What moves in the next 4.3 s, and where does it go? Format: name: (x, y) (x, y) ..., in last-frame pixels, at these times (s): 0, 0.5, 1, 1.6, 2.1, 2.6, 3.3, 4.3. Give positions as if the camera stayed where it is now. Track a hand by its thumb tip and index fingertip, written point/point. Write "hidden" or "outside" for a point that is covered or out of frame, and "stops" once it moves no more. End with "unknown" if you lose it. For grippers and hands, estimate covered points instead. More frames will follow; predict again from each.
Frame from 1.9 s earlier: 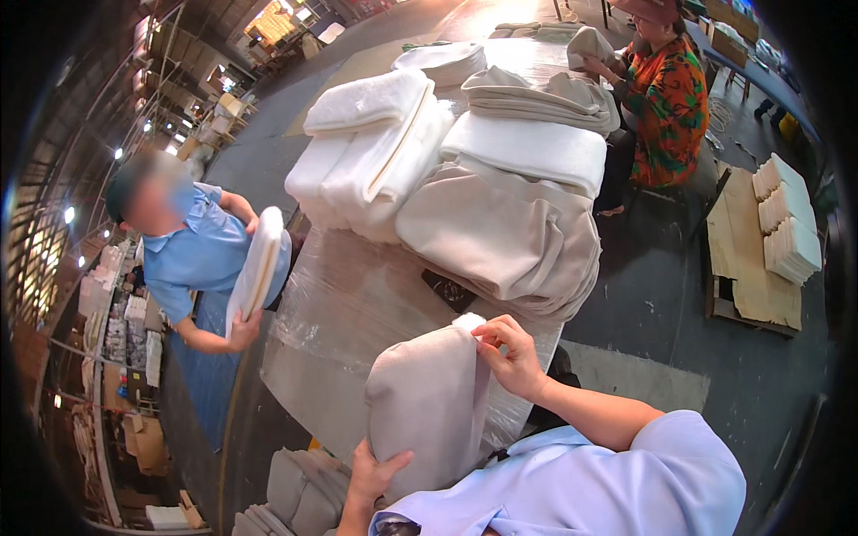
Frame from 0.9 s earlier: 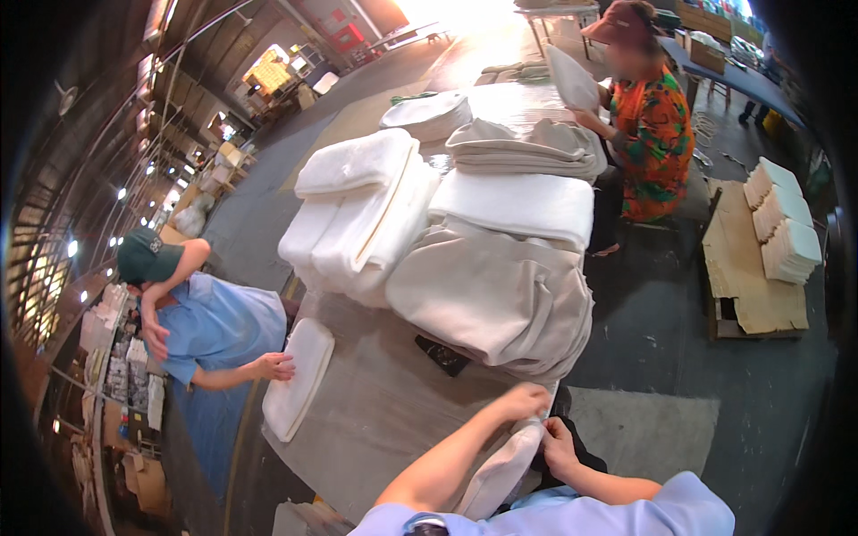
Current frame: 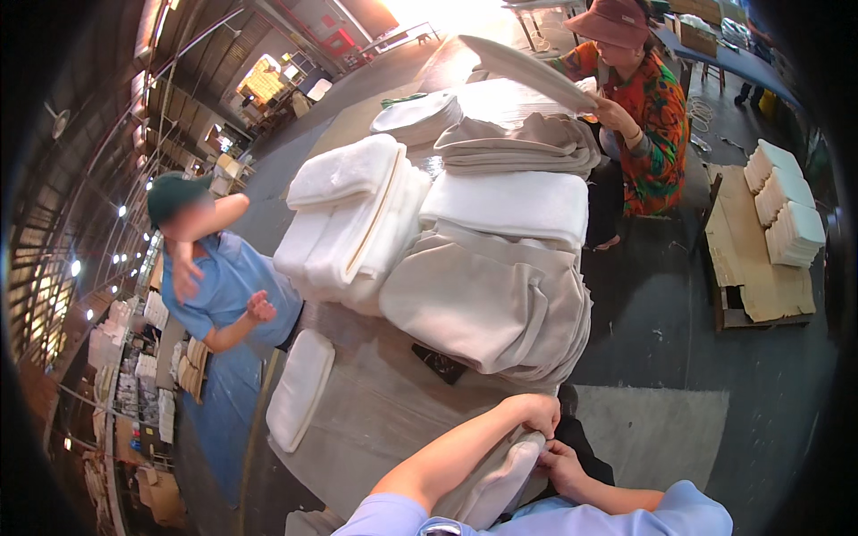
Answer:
beige padded cushion cover: (503, 480) (496, 482) (496, 483) (511, 473) (533, 470) (562, 471) (567, 484) (548, 489)
left hand: (545, 439)/(547, 434) (535, 446)/(535, 437) (540, 444)/(540, 432) (537, 437)/(535, 429) (562, 437)/(558, 433) (575, 439)/(576, 434) (582, 441)/(584, 438) (566, 437)/(566, 437)
right hand: (539, 448)/(538, 449) (537, 449)/(530, 451) (540, 443)/(532, 447) (544, 434)/(536, 437) (555, 433)/(543, 433) unknown

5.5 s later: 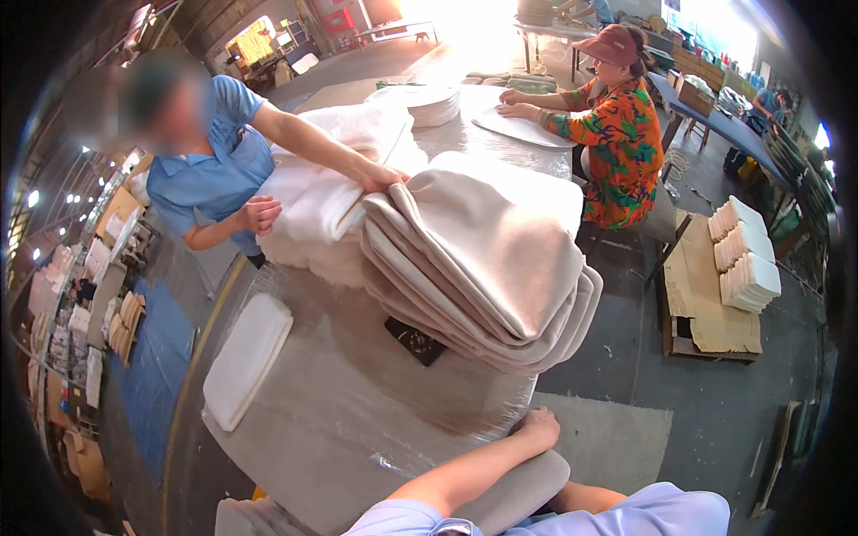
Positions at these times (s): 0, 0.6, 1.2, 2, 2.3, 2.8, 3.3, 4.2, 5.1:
beige padded cushion cover: (516, 493) (515, 496) (506, 489) (491, 496) (497, 493) (493, 489) (473, 484) (452, 467) (441, 478)
left hand: (546, 436)/(545, 431) (538, 442)/(534, 438) (522, 461)/(523, 451) (483, 490)/(484, 476) (489, 488)/(491, 474) (477, 465)/(466, 452) (453, 457)/(449, 465) (412, 473)/(405, 478) (389, 498)/(384, 494)

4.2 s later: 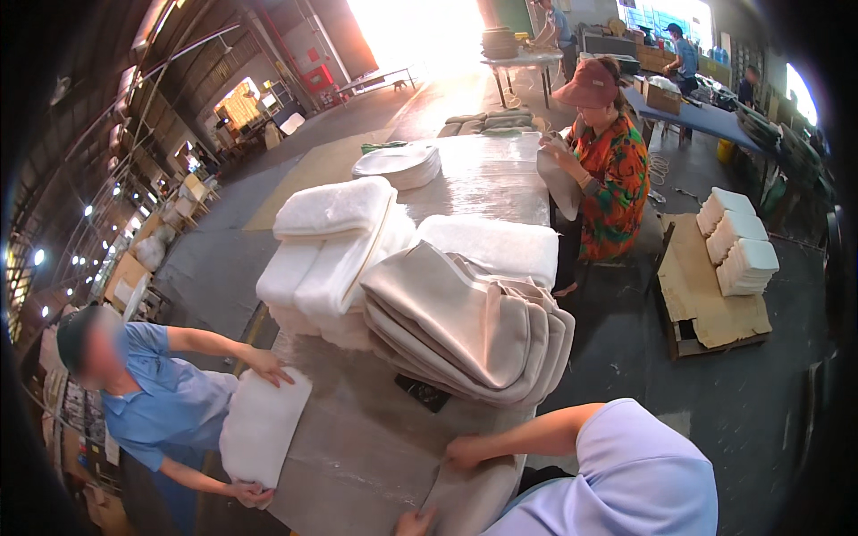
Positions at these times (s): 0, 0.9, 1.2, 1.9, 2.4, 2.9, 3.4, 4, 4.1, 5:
beige padded cushion cover: (469, 496) (460, 506) (461, 510) (458, 508) (450, 526) (467, 524) (473, 524) (482, 515) (478, 512) (479, 505)
left hand: (433, 504)/(428, 510) (414, 529)/(410, 527) outside outside outside outside outside (458, 499)/(440, 490) (455, 506)/(442, 503) (442, 506)/(438, 515)
right hand: (450, 468)/(453, 464) (439, 467)/(442, 461) (440, 470)/(444, 465) (444, 448)/(440, 451) (466, 413)/(453, 445) (478, 422)/(472, 437) (467, 461)/(482, 455) (454, 460)/(452, 465) (448, 459)/(448, 461) (451, 457)/(456, 463)

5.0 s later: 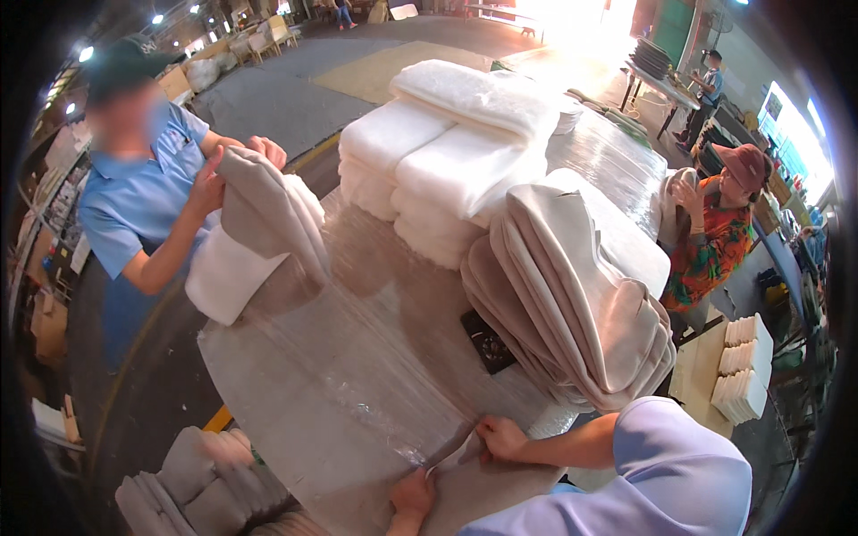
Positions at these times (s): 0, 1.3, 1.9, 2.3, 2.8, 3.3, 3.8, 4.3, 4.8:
beige padded cushion cover: (480, 489) (458, 504) (440, 446) (484, 483) (480, 499) (497, 503) (494, 501) (495, 502) (483, 494)
left hand: (438, 474)/(427, 481) outside (436, 529)/(385, 521) (312, 501)/(360, 480) (417, 491)/(414, 488) (459, 483)/(445, 474) (454, 480)/(445, 473) (459, 477)/(443, 473) (434, 468)/(422, 476)
right hand: (480, 428)/(477, 436) (547, 410)/(520, 428) (487, 437)/(493, 400) (528, 496)/(505, 463) outside (517, 463)/(500, 454) (495, 448)/(487, 442) (491, 449)/(485, 443) (484, 428)/(482, 429)

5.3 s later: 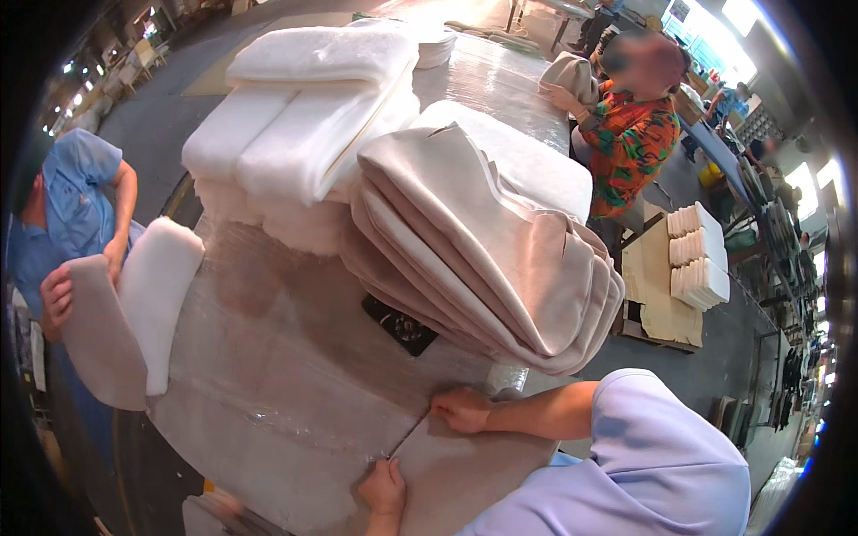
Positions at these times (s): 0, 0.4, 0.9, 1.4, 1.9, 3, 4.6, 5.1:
beige padded cushion cover: (463, 476) (459, 476) (467, 468) (469, 467) (471, 464) (457, 461) (359, 450) (361, 501)
left hand: (395, 459)/(390, 470) (391, 460)/(386, 469) (394, 462)/(390, 470) (393, 462)/(386, 465) (393, 461)/(388, 463) (390, 454)/(383, 455) (310, 522)/(277, 493) outside/(304, 518)
right hand: (434, 411)/(435, 411) (431, 414)/(432, 414) (433, 417)/(434, 417) (433, 418)/(433, 417) (432, 414)/(434, 413) (425, 410)/(422, 409) (463, 426)/(451, 386) (637, 414)/(645, 287)

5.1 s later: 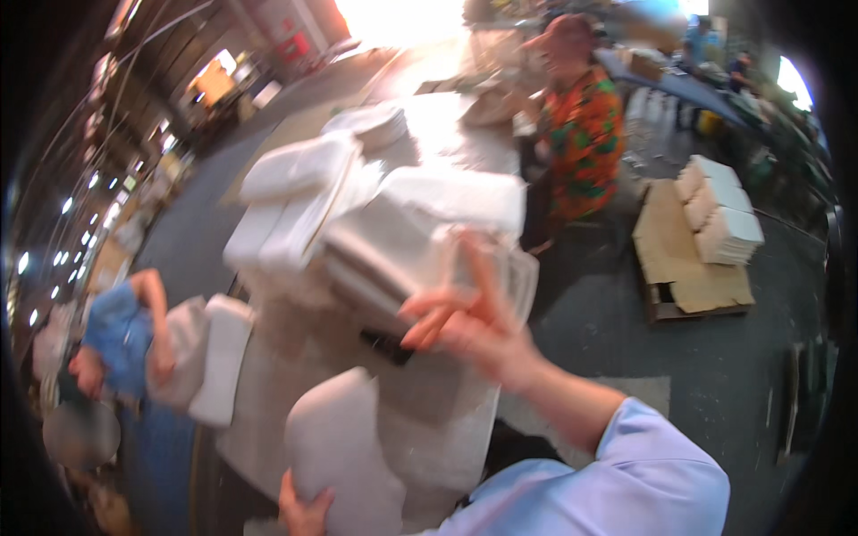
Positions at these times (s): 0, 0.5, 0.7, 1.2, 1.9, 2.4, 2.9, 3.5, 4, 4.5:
beige padded cushion cover: (343, 462) (376, 468) (406, 459) (443, 460) (459, 472) (465, 476) (466, 488) (463, 489) (451, 494) (334, 447)
left hand: (327, 489)/(300, 470) (349, 504)/(335, 473) (379, 499)/(365, 463) (410, 491)/(409, 455) (451, 512)/(442, 477) (461, 507)/(462, 469) (470, 483)/(476, 465) (471, 464)/(478, 451) (368, 495)/(360, 488) (311, 488)/(310, 476)
right hand: (443, 346)/(457, 256) (446, 420)/(440, 409) (464, 417)/(459, 420) (494, 419)/(480, 428) (494, 435)/(481, 443) (492, 435)/(484, 443) (499, 439)/(491, 447) (507, 426)/(499, 442) (493, 438)/(503, 439) (444, 456)/(440, 419)

